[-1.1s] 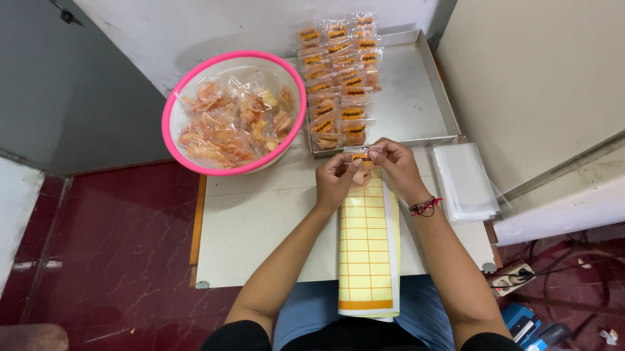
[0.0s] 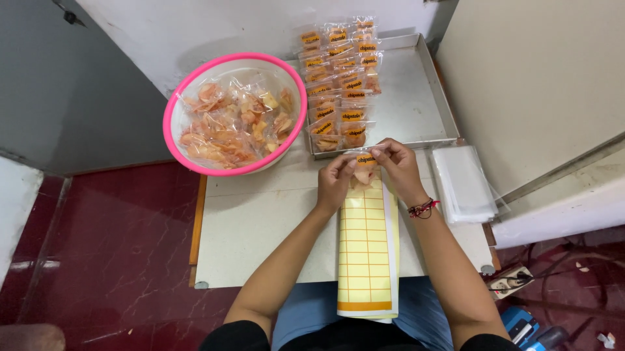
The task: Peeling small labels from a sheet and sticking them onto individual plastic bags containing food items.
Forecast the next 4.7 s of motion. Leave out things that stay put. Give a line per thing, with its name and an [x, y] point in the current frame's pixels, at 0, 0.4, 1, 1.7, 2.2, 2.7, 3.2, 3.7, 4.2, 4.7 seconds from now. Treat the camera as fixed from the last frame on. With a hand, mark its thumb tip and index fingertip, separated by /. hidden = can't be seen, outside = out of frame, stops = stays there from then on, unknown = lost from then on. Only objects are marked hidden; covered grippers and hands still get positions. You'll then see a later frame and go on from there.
right hand: [370, 149]/[369, 149] [366, 155]/[368, 157] [363, 158]/[365, 158] [359, 171]/[359, 157] [362, 167]/[363, 155] [365, 164]/[367, 154] [364, 160]/[366, 153] [367, 154]/[367, 153] [371, 151]/[370, 155] [373, 149]/[372, 156]

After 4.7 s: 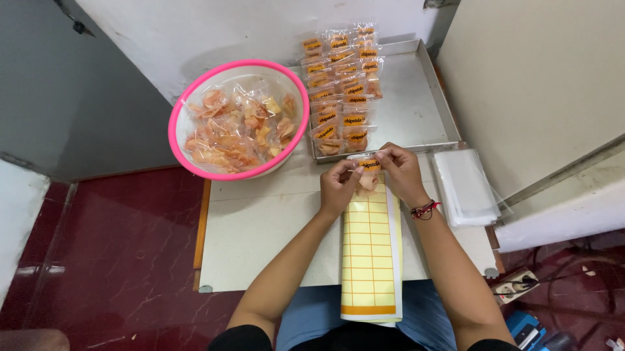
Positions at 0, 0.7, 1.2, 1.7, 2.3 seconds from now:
small clear bag of chips with orange label: [368, 174] [362, 170] [362, 174] [411, 104] [379, 81]
left hand: [361, 168]/[359, 167] [359, 166]/[354, 165] [352, 162]/[357, 164] [323, 166]/[340, 152] [336, 168]/[348, 165]
right hand: [375, 153]/[375, 159] [365, 167]/[368, 162] [364, 168]/[363, 160] [420, 101]/[422, 96] [384, 74]/[394, 71]

